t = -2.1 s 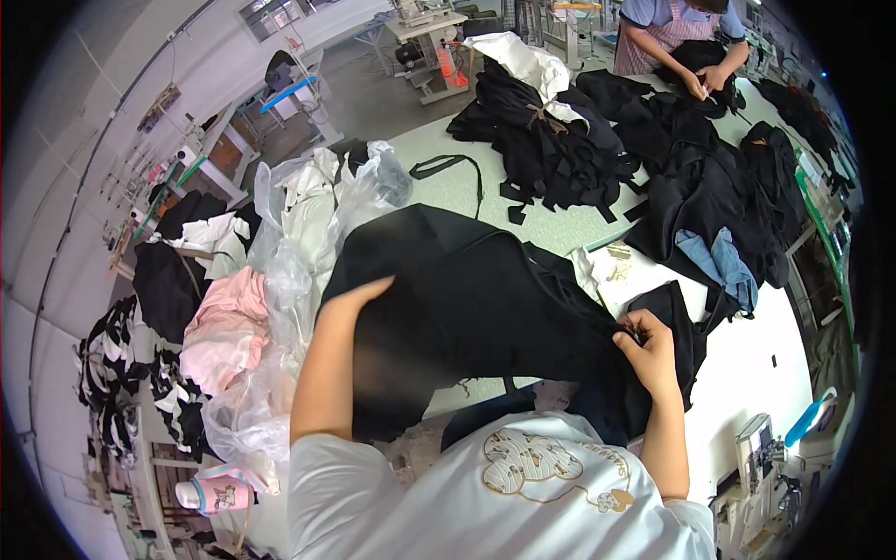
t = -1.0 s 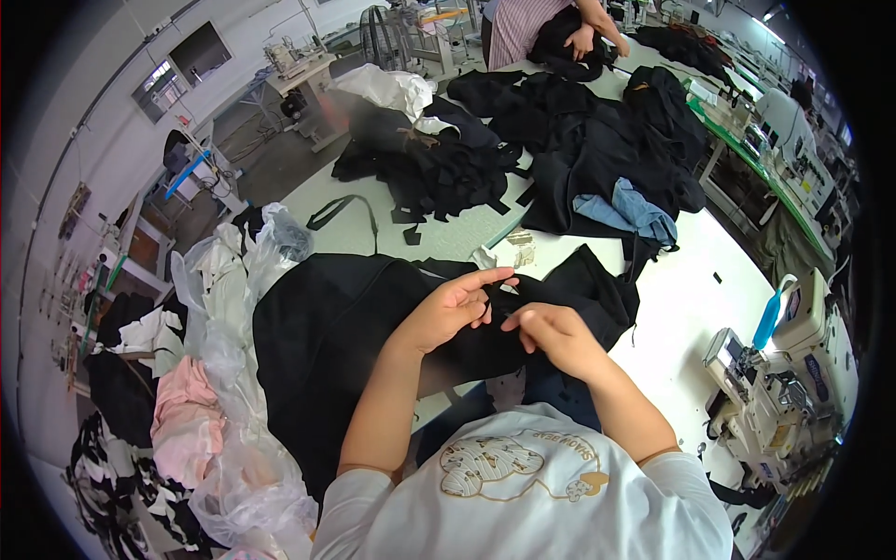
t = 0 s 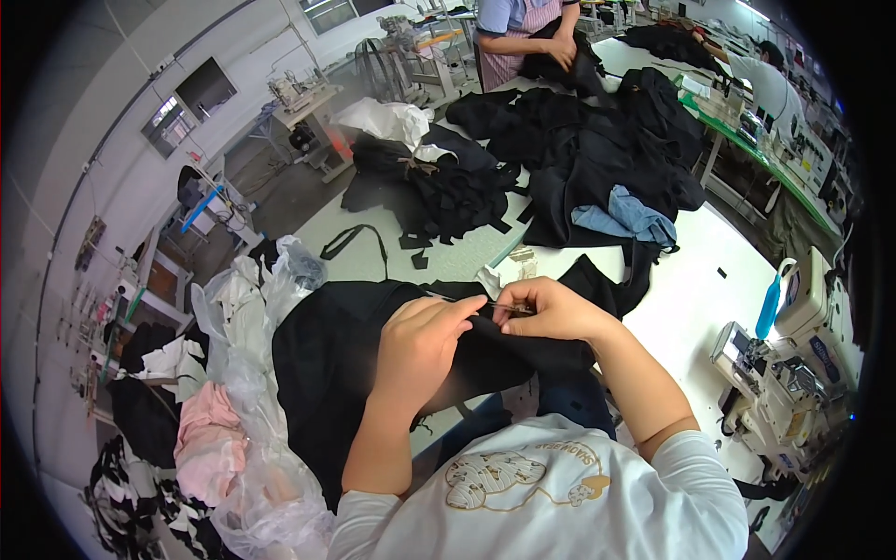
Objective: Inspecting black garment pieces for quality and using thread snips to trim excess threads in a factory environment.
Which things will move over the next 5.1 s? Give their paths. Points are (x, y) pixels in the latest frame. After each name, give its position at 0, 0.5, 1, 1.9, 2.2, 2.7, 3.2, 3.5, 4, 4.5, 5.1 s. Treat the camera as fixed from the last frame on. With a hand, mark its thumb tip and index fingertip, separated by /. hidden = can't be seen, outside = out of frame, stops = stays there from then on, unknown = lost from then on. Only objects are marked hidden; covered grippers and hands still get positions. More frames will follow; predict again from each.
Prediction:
thread snips: (514, 308) (538, 290) (622, 233) (535, 243) (546, 237) (572, 239) (588, 249) (587, 255) (494, 334) (458, 397) (519, 407)
black garment piece: (546, 336) (484, 337) (471, 327) (535, 319) (526, 321) (454, 327) (419, 337) (400, 351) (353, 396) (345, 428) (365, 449)
left hand: (465, 322)/(479, 298) (391, 318)/(391, 303) (271, 336)/(247, 321) (490, 303)/(474, 262) (474, 309)/(477, 312) (361, 322)/(376, 327) (279, 337)/(293, 336) (227, 366)/(237, 356) (222, 384)/(233, 382) (245, 422)/(238, 421) (393, 392)/(376, 375)
right hand: (506, 331)/(498, 321) (520, 309)/(525, 296) (601, 246)/(611, 232) (513, 261)/(521, 252) (519, 259)/(530, 251) (551, 268)/(557, 260) (573, 278)/(579, 266) (574, 285)/(576, 277) (477, 352)/(470, 347) (465, 399)/(463, 387) (504, 388)/(500, 382)

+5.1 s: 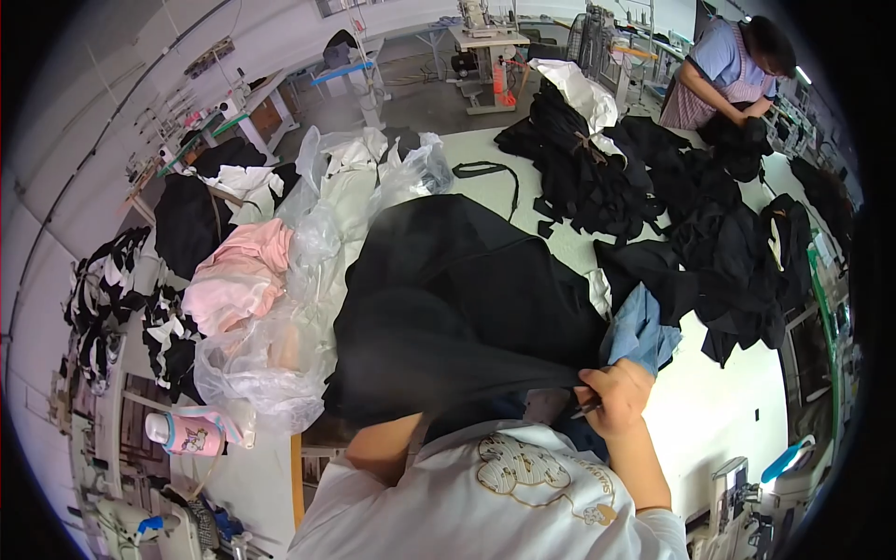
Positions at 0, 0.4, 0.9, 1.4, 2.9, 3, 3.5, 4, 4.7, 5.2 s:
thread snips: (588, 406) (616, 395) (630, 337) (623, 336) (594, 330) (603, 333) (651, 305) (615, 317) (618, 278) (618, 246)
black garment piece: (427, 364) (338, 415) (481, 292) (466, 314) (354, 263) stops
blue denim scrap: (640, 330) (640, 330) (640, 330) (640, 330) (640, 330) (658, 324) (700, 320) (549, 340) (464, 355) (410, 281)
black garment piece: (647, 273) (647, 273) (647, 273) (647, 273) (647, 273) (647, 273) (647, 273) (593, 336) (632, 340) (552, 303)
left hand: (470, 326)/(463, 301) (397, 267)/(384, 241) (411, 243)/(401, 223) (394, 261)/(395, 253) (582, 325)/(612, 308) (582, 324)/(607, 307) (597, 317)/(574, 301) (373, 202)/(358, 225) (355, 300)/(362, 283) (371, 182)/(375, 171)
right hand: (583, 382)/(590, 374) (609, 382)/(616, 373) (618, 332)/(622, 329) (615, 334)/(615, 328) (599, 329)/(581, 338) (615, 338)/(593, 344) (651, 317)/(653, 285) (601, 316)/(602, 305) (688, 361)/(696, 348) (601, 248)/(605, 239)

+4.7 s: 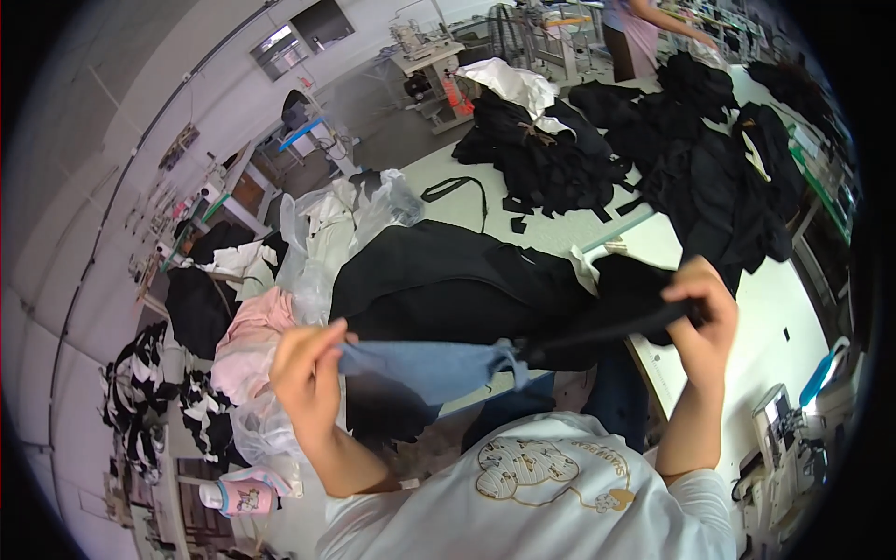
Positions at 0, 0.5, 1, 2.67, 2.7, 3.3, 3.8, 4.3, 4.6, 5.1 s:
thread snips: (587, 253) (575, 222) (554, 217) (473, 235) (474, 235) (517, 207) (552, 235) (528, 283) (560, 291) (664, 231)
blue denim scrap: (427, 367) (390, 315) (409, 301) (410, 294) stops
black garment piece: (623, 308) (544, 295) (552, 300) (562, 303) (562, 303) (551, 296) (539, 302) (531, 335) (526, 338) (506, 307)
left hand: (333, 342)/(332, 326) (336, 235)/(336, 225) (463, 278)/(451, 247) (458, 253)/(474, 216) (457, 252)/(473, 215) (449, 215)/(458, 225) (480, 226)/(448, 240) (463, 290)/(416, 303) (429, 294)/(391, 315) (345, 278)/(328, 306)
right hand: (669, 314)/(671, 299) (559, 230)/(561, 220) (540, 221)/(542, 214) (475, 237)/(481, 240) (475, 238)/(482, 240) (514, 204)/(514, 204) (529, 255)/(539, 235) (516, 300)/(507, 304) (553, 326)/(553, 312) (650, 260)/(655, 250)

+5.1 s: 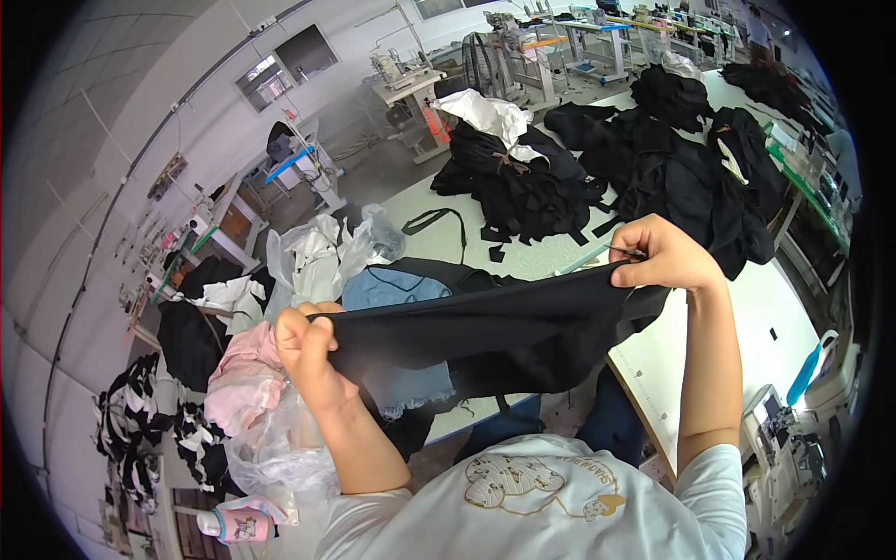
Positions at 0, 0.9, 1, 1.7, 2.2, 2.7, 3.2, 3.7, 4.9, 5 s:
thread snips: (629, 253) (568, 278) (586, 269) (591, 266) (512, 288) (533, 398) (595, 368) (622, 330) (582, 295) (582, 292)
black garment piece: (483, 336) (516, 349) (496, 346) (413, 353) (396, 365) (427, 356) (326, 402) (436, 334) (446, 314) (446, 313)
left hand: (326, 318)/(312, 344) (449, 305)/(456, 305) (393, 306)/(406, 308) (255, 348)/(266, 338) (278, 355)/(270, 348) (426, 361)/(411, 335) (328, 379)/(301, 354) (353, 305)/(342, 290) (549, 321)/(553, 316) (542, 316)/(557, 308)
right hand: (617, 283)/(622, 273) (550, 308)/(554, 291) (566, 299)/(568, 288) (587, 285)/(593, 278) (517, 292)/(511, 276) (517, 364)/(514, 356) (576, 376)/(581, 366) (607, 332)/(613, 325) (577, 307)/(587, 292) (575, 302)/(587, 285)

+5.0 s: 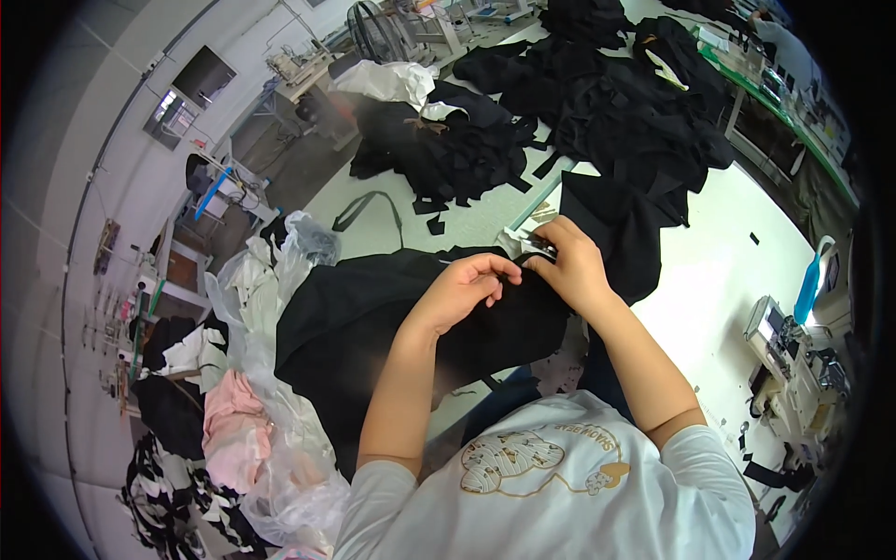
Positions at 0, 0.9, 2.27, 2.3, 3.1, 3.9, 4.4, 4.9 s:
thread snips: (539, 248) (496, 281) (495, 273) (489, 276) (662, 219) (544, 239) (630, 235) (591, 393)
black garment piece: (392, 322) (377, 323) (304, 410) stops
black garment piece: (613, 235) (613, 235) (515, 366) (514, 366) (511, 327) (553, 397) (431, 425) outside
left hand: (501, 287)/(515, 273) (495, 287)/(504, 246) (405, 239)/(407, 235) (401, 241)/(403, 235) (298, 247)/(300, 237) (396, 297)/(412, 291) (217, 340)/(229, 329) (282, 441)/(290, 426)
right hand: (534, 261)/(543, 239) (500, 280)/(501, 284) (472, 316)/(465, 299) (476, 319)/(471, 303) (644, 250)/(648, 243) (522, 286)/(504, 262) (613, 279)/(619, 265) (535, 400)/(530, 390)

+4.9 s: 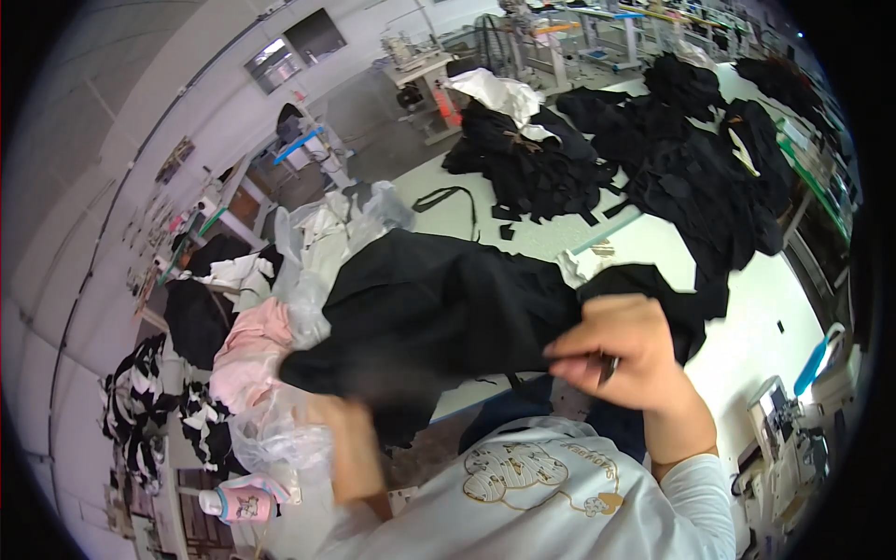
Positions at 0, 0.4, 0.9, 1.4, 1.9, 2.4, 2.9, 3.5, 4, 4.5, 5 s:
thread snips: (608, 368) (583, 380) (606, 353) (592, 311) (591, 310) (573, 305) (554, 300) (584, 304) (581, 301) (558, 287) (651, 253)
black garment piece: (434, 343) (335, 389) (361, 326) (445, 284) (454, 263) stops
black garment piece: (651, 294) (651, 294) (651, 294) (651, 294) (651, 294) (651, 294) (651, 294) (626, 304) (605, 301) (610, 309) (555, 276)
left hand: (308, 364)/(322, 354) (338, 376)/(360, 347) (355, 256)/(349, 255) (377, 261)/(376, 264) (538, 305)/(543, 289) (543, 303)/(565, 281) (543, 308)/(565, 279) (521, 273)/(520, 274) (479, 264)/(475, 260) (502, 275)/(489, 262) (352, 259)/(335, 256)
right hand: (562, 364)/(561, 348) (555, 393)/(549, 378) (582, 362)/(584, 353) (579, 312)/(580, 309) (577, 317)/(578, 300) (585, 305)/(567, 317) (559, 298)/(547, 316) (569, 318)/(561, 302) (560, 310)/(563, 293) (539, 323)/(537, 303) (629, 279)/(639, 275)

